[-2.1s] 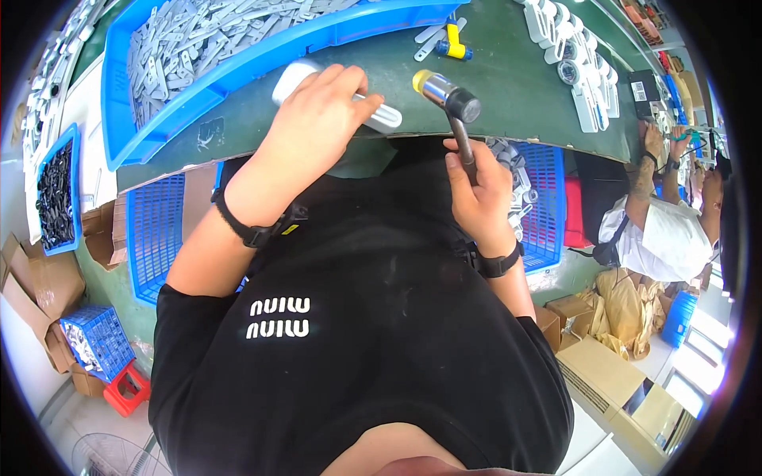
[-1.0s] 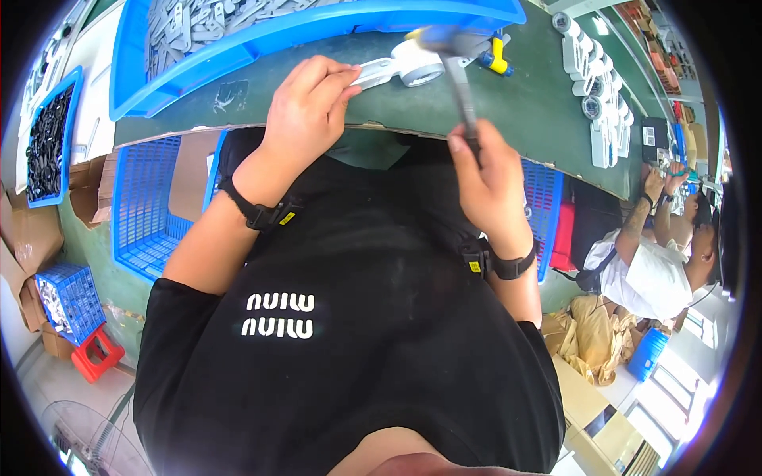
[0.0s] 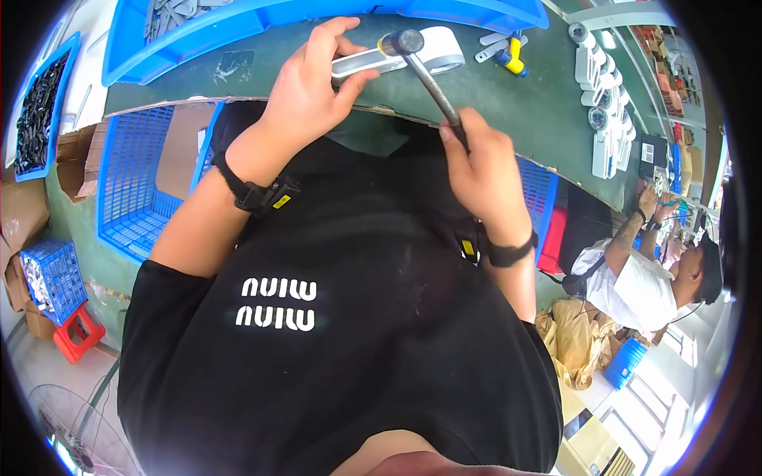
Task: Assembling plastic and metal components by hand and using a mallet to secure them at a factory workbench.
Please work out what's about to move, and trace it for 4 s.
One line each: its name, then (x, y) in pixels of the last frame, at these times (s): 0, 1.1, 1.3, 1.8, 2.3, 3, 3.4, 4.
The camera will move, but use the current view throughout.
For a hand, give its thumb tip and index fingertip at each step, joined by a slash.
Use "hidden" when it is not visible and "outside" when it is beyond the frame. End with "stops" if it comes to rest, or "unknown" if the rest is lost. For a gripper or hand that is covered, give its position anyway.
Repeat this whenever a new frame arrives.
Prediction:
yellow and black mallet: (420, 71) (457, 61) (405, 73) (431, 63) (515, 78) (575, 109) (598, 124) (487, 37)
white plastic handheld fan body: (402, 57) (401, 58) (403, 59) (398, 59) (402, 56) (133, 175) (180, 191) hidden
white plastic handheld fan body: (600, 142) (600, 142) (600, 142) (600, 142) (600, 142) (602, 151) (534, 95) (389, 77)
left hand: (374, 71)/(356, 25) (376, 78)/(353, 26) (376, 79)/(353, 26) (378, 77)/(347, 25) (358, 76)/(359, 54) (131, 183)/(132, 189) (171, 183)/(172, 190) outside
right hand: (449, 130)/(454, 123) (440, 129)/(447, 127) (433, 131)/(437, 126) (429, 135)/(436, 134) (484, 124)/(484, 126) (604, 175)/(605, 174) (562, 137)/(559, 125) (462, 95)/(458, 70)

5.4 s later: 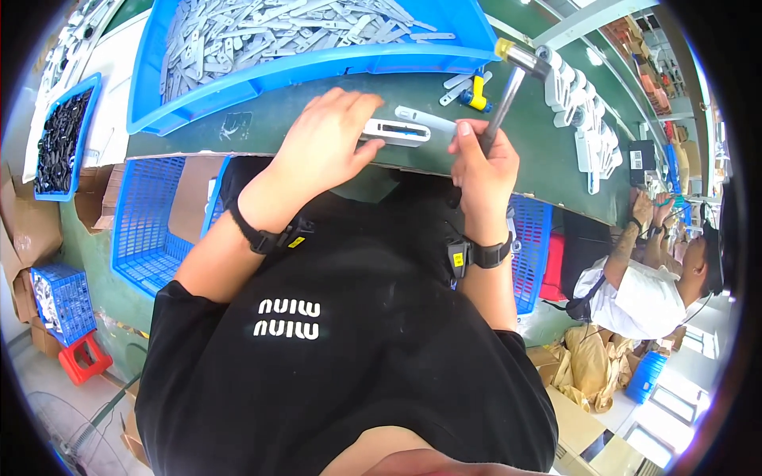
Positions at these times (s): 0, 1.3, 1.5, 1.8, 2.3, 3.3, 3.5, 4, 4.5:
yellow and black mallet: (511, 88) (437, 78) (436, 78) (441, 82) (432, 94) (463, 112) (539, 163) (457, 151) (479, 142)
gray handle cover strip: (426, 119) (400, 129) (406, 130) stops
left hand: (376, 138)/(381, 104) (379, 125)/(381, 115) (388, 141)/(398, 132) (394, 140)/(395, 133) (395, 142)/(397, 130) (396, 138)/(393, 133) (399, 139)/(393, 134) (398, 139)/(391, 136) (396, 139)/(393, 126)
right hand: (460, 125)/(454, 124) (418, 128)/(421, 129) (417, 128)/(421, 130) (419, 140)/(419, 126) (412, 142)/(414, 129) (448, 155)/(448, 149) (474, 196)/(472, 187) (458, 205)/(456, 200) (466, 201)/(464, 201)

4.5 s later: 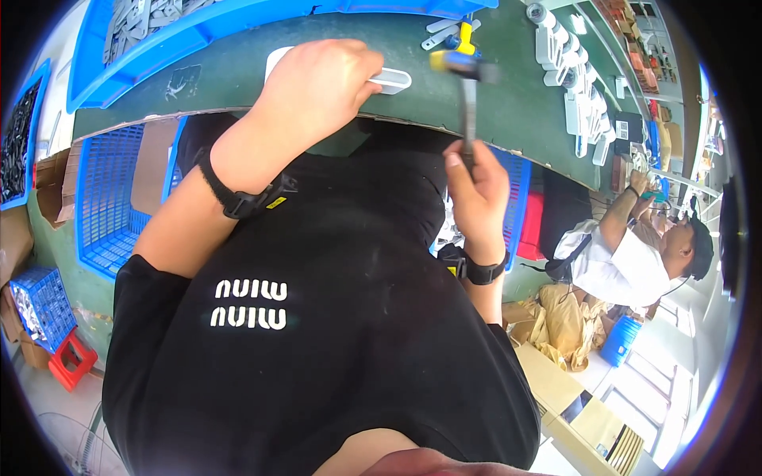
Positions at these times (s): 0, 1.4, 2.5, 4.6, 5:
yellow and black mallet: (468, 90) (449, 64) (527, 88) (462, 58) (461, 61)
white plastic handheld fan body: (339, 74) (361, 53) (361, 51) hidden hidden
gray handle cover strip: (387, 77) (331, 60) (338, 57) hidden hidden
left hand: (370, 84)/(367, 69) (323, 73)/(315, 35) (328, 75)/(320, 45) outside outside
right hand: (451, 155)/(449, 155) (411, 135)/(410, 131) (427, 126)/(430, 125) (437, 104)/(437, 105) (435, 111)/(436, 112)

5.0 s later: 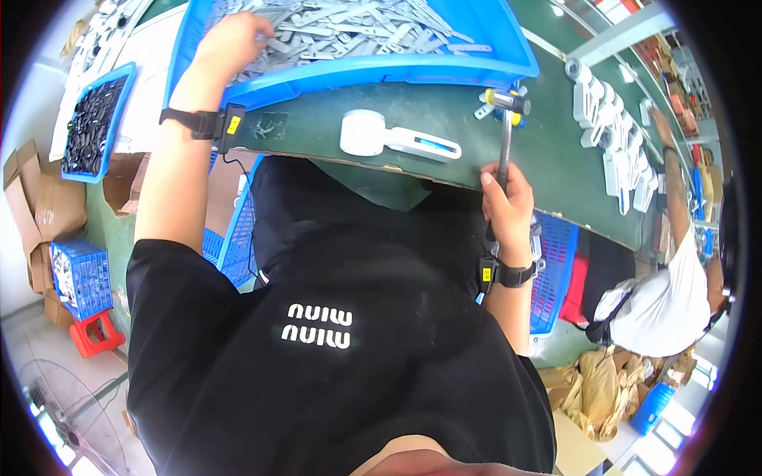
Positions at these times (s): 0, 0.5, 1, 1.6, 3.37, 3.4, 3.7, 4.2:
yellow and black mallet: (506, 129) (523, 126) (512, 88) (485, 91) (583, 210) (570, 210) (557, 185) (522, 178)
gray handle cover strip: hidden (386, 54) (441, 134) (423, 138) (436, 142) stops
left hand: (258, 45)/(267, 32) (352, 77)/(353, 70) (409, 149)/(421, 111) (410, 145)/(406, 130) (418, 146)/(416, 139) stops
right hand: (483, 175)/(483, 175) (484, 172)/(482, 171) (473, 133)/(470, 133) (450, 136)/(453, 141) (521, 219)/(505, 203) (516, 220)/(501, 209) (511, 218)/(499, 216) (482, 209)/(480, 208)

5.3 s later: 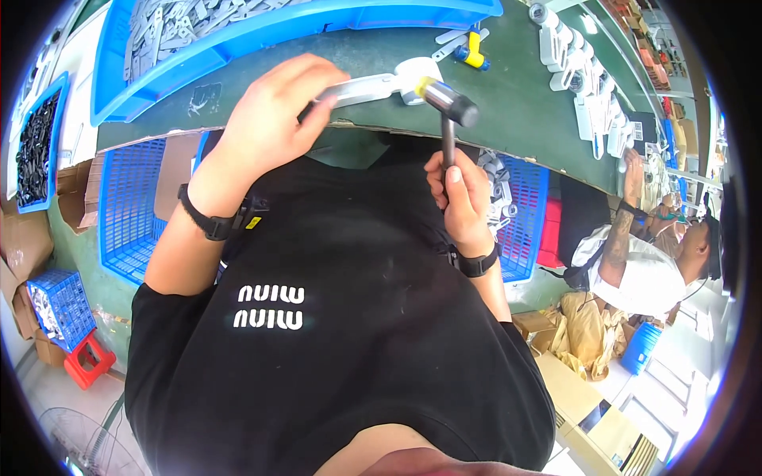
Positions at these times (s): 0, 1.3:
yellow and black mallet: (448, 123) (412, 100)
left hand: (325, 104)/(345, 92) (349, 105)/(346, 75)
right hand: (451, 163)/(432, 170) (432, 148)/(434, 157)

